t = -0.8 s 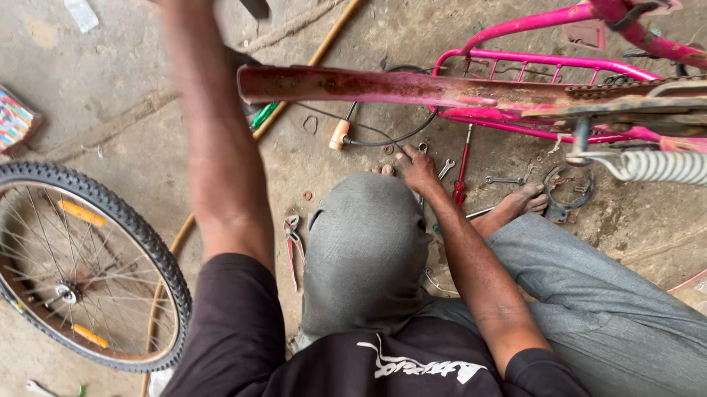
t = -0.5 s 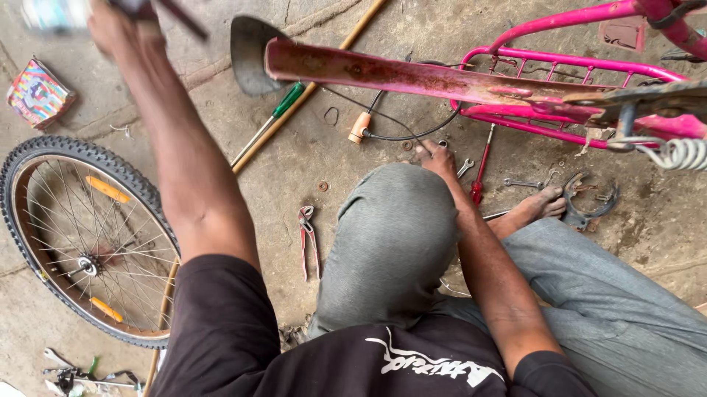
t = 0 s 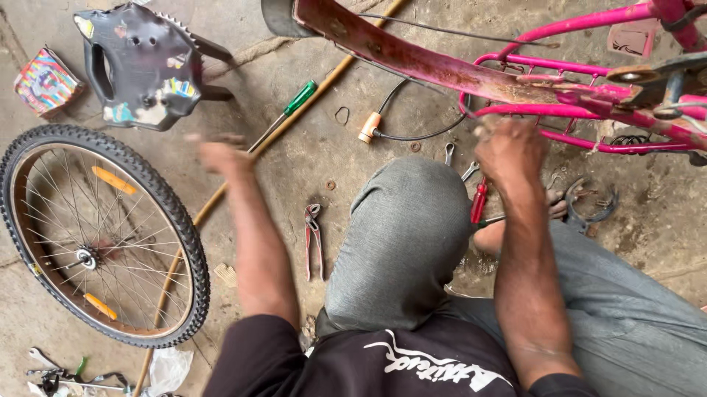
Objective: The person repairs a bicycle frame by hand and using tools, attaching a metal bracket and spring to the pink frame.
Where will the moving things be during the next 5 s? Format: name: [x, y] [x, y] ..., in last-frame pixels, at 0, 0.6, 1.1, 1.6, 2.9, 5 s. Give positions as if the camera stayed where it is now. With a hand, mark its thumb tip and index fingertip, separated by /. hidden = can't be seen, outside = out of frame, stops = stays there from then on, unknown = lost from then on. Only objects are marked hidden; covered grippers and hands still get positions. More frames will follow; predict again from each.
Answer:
thin metal mudguard stay rod: [464, 33] [411, 72] [406, 46] [411, 58] [457, 62] outside
left hand: [192, 132]/[213, 127] [381, 71]/[377, 66] [379, 54]/[371, 59] [379, 62]/[372, 68] [391, 63]/[384, 58] outside
right hand: [473, 130]/[478, 125] [451, 121]/[460, 108] [458, 96]/[414, 62] [458, 109]/[412, 82] [480, 95]/[477, 74] outside

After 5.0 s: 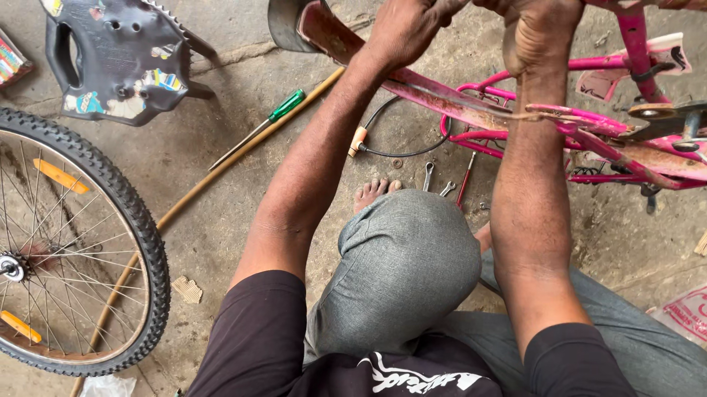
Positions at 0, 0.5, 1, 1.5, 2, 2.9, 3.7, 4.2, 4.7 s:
pink bicycle frame with mudguard and rack: [591, 135] [591, 135] [591, 135] [591, 135] [591, 135] [591, 135] [633, 163] [589, 153] [599, 164]
thin metal mudguard stay rod: [470, 3] [466, 7] [448, 4] [491, 10] [488, 39] hidden hidden hidden hidden
left hand: outside/[445, 17] [457, 14]/[416, 54] outside/[435, 3] [474, 9]/[460, 10] [479, 36]/[459, 31] [419, 52]/[415, 54] [692, 120]/[703, 85] [629, 113]/[614, 112] [652, 99]/[631, 80]
right hand: outside/[511, 3] outside outside [564, 23]/[544, 2] [430, 120]/[423, 121] [654, 343]/[673, 334] [610, 336]/[619, 334] outside outside

